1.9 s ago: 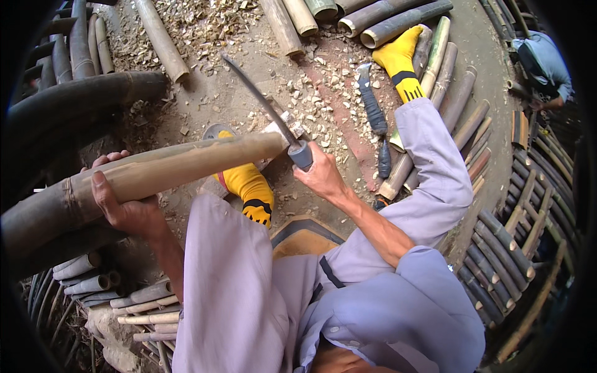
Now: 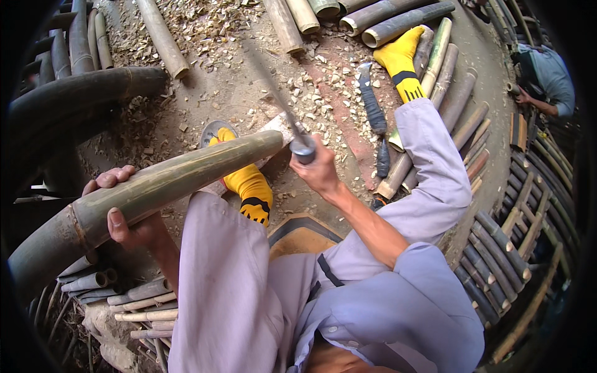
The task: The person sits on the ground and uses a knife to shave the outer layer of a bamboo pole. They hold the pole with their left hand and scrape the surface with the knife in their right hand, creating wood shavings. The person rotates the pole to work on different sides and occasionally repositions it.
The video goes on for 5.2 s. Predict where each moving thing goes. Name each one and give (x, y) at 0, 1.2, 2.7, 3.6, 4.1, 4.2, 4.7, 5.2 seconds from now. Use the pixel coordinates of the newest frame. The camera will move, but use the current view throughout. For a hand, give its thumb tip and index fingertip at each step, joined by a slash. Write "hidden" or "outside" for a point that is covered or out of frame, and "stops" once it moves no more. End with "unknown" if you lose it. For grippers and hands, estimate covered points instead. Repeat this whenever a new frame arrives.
thick bamboo pole: (140, 194) (78, 165) outside outside (134, 368) outside outside (135, 364)
long knife with gray handle: (282, 105) (309, 92) (153, 211) (212, 69) (431, 31) (227, 155) (177, 84) (188, 77)
left hand: (113, 219)/(93, 180) (50, 191)/(35, 152) unknown
right hand: (291, 160)/(297, 147) (315, 160)/(322, 148) (285, 295)/(276, 248) (270, 243)/(296, 185) (278, 275)/(316, 186) (225, 205)/(251, 149) (245, 173)/(267, 135) (247, 167)/(273, 124)

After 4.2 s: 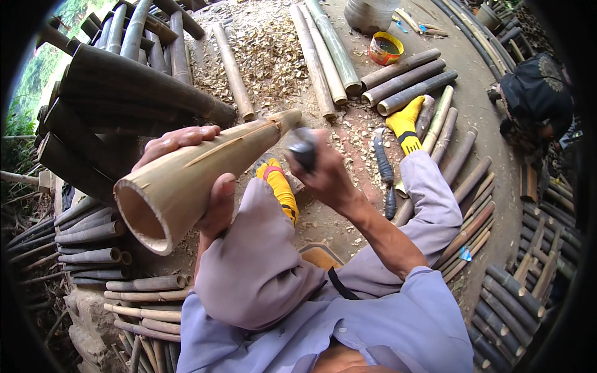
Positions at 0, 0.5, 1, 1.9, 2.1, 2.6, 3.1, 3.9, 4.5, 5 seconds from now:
thick bamboo pole: (219, 161) (232, 156) (237, 150) (242, 154) (239, 157) (241, 155) (236, 149) (230, 152) (245, 144) (232, 175)
long knife with gray handle: (295, 135) (275, 106) (279, 106) (278, 108) (313, 79) (363, 81) (345, 92) (306, 87) (287, 121) (323, 166)
left hand: (219, 181)/(159, 137) (230, 170)/(170, 132) (226, 166)/(172, 130) (242, 177)/(187, 138) (233, 178)/(184, 139) (228, 186)/(182, 144) (212, 181)/(168, 148) (198, 181)/(155, 151) (221, 173)/(180, 140) (176, 241)/(183, 237)
right hand: (286, 160)/(306, 137) (296, 162)/(312, 146) (297, 162)/(316, 145) (298, 163)/(314, 143) (304, 156)/(321, 127) (310, 160)/(328, 134) (306, 168)/(323, 149) (294, 166)/(308, 154) (294, 156)/(308, 146) (323, 208)/(330, 209)

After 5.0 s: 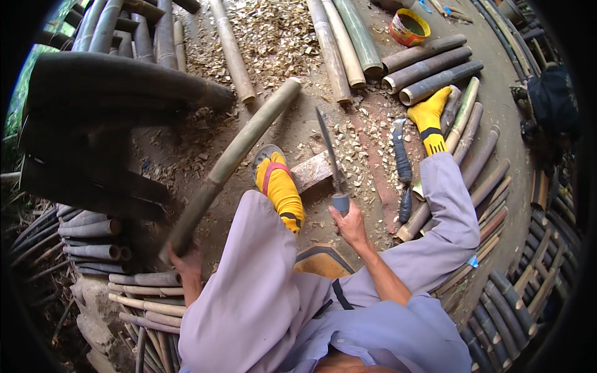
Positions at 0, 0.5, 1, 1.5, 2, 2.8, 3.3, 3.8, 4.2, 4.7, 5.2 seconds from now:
thick bamboo pole: (227, 166) (251, 129) (180, 154) (218, 150) (209, 159) (208, 169) (214, 157) (211, 161) (220, 154) (213, 164) (211, 167)
long knife with gray handle: (331, 159) (329, 167) (342, 157) (326, 151) (321, 166) (332, 130) (318, 149) (321, 150) (312, 152) (320, 159) (312, 154)
left hand: (171, 245)/(177, 238) (238, 184)/(221, 167) (138, 136)/(135, 117) (204, 145)/(197, 122) (204, 156)/(192, 132) (164, 161)/(169, 146) (179, 145)/(180, 130) (176, 165)/(168, 133) (175, 154)/(172, 123) (176, 158)/(165, 137) (176, 158)/(167, 137)
right hand: (330, 209)/(338, 208) (331, 213)/(342, 208) (342, 211)/(353, 201) (329, 192)/(338, 184) (318, 200)/(329, 182) (330, 184)/(345, 173) (328, 190)/(339, 180) (335, 191)/(344, 183) (329, 197)/(340, 186) (330, 194)/(339, 184) (329, 199)/(338, 188)

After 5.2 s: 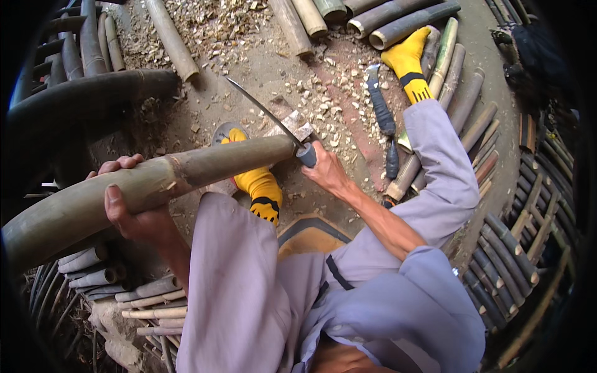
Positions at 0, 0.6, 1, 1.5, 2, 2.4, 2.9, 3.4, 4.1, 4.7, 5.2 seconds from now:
thick bamboo pole: (152, 182) (157, 184) (151, 183) (160, 189) (160, 190) (154, 190) (159, 187) (154, 182) (160, 199) (157, 193) (160, 197)
long knife with gray handle: (273, 119) (286, 93) (282, 102) (290, 84) (296, 92) (297, 74) (287, 107) (284, 113) (287, 91) (280, 119) (271, 116)
left hand: (109, 192)/(97, 165) (117, 218)/(96, 171) (96, 203)/(86, 173) (104, 221)/(87, 185) (112, 230)/(87, 184) (94, 224)/(81, 189) (105, 238)/(81, 189) (93, 218)/(81, 172) (103, 237)/(83, 200) (101, 235)/(79, 195) (117, 255)/(81, 203)
right hand: (303, 166)/(311, 152) (307, 157)/(316, 144) (307, 158)/(315, 142) (304, 158)/(315, 140) (299, 157)/(308, 145) (297, 154)/(309, 137) (299, 155)/(306, 141) (307, 160)/(312, 148) (299, 163)/(306, 146) (307, 162)/(311, 150) (305, 164)/(311, 150)

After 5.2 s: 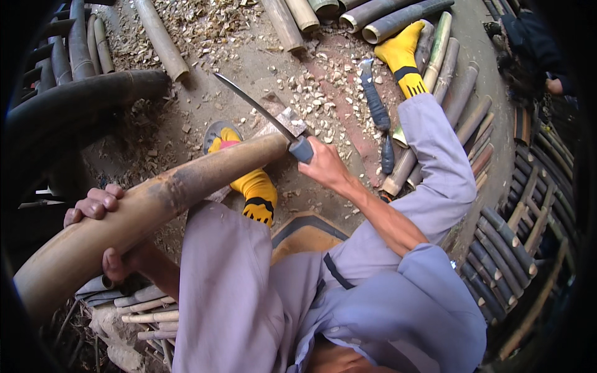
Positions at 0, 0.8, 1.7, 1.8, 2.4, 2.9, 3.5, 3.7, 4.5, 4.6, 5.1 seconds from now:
thick bamboo pole: (154, 202) (156, 202) (127, 252) (119, 252) (213, 147) (214, 146) (212, 145) (209, 149) stops
long knife with gray handle: (266, 115) (280, 114) (282, 101) (280, 93) (199, 161) (216, 77) (213, 83) (199, 125) (198, 153) (197, 113) (192, 170)
left hand: (112, 264)/(73, 212) (97, 253)/(71, 213) (127, 281)/(84, 240) (123, 274)/(83, 236) (229, 228)/(217, 191) (225, 234)/(213, 199) (217, 236)/(217, 207) (212, 237)/(216, 209) unknown
right hand: (301, 163)/(307, 149) (308, 157)/(311, 143) (301, 154)/(307, 139) (302, 152)/(309, 137) (266, 163)/(261, 145) (258, 119)/(260, 101) (257, 122)/(255, 104) (255, 127)/(255, 110) (252, 144)/(248, 128) (248, 126)/(249, 110) (247, 144)/(241, 131)

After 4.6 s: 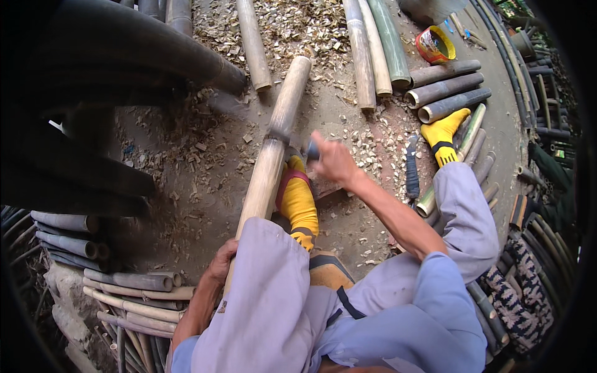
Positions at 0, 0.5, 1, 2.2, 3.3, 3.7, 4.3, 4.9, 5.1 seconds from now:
thick bamboo pole: (267, 168) (265, 168) (261, 167) (253, 170) (258, 178) (253, 180) (254, 180) (252, 187) (254, 188)
long knife with gray handle: (266, 131) (242, 181) (256, 132) (248, 143) (261, 133) (245, 174) (246, 156) (244, 159) (254, 131)
right hand: (308, 161)/(315, 147) (302, 176)/(303, 163) (300, 171)/(302, 157) (296, 172)/(296, 156) (302, 174)/(301, 156) (301, 192)/(295, 177) (296, 180)/(294, 165) (291, 182)/(293, 167) (293, 174)/(294, 159)

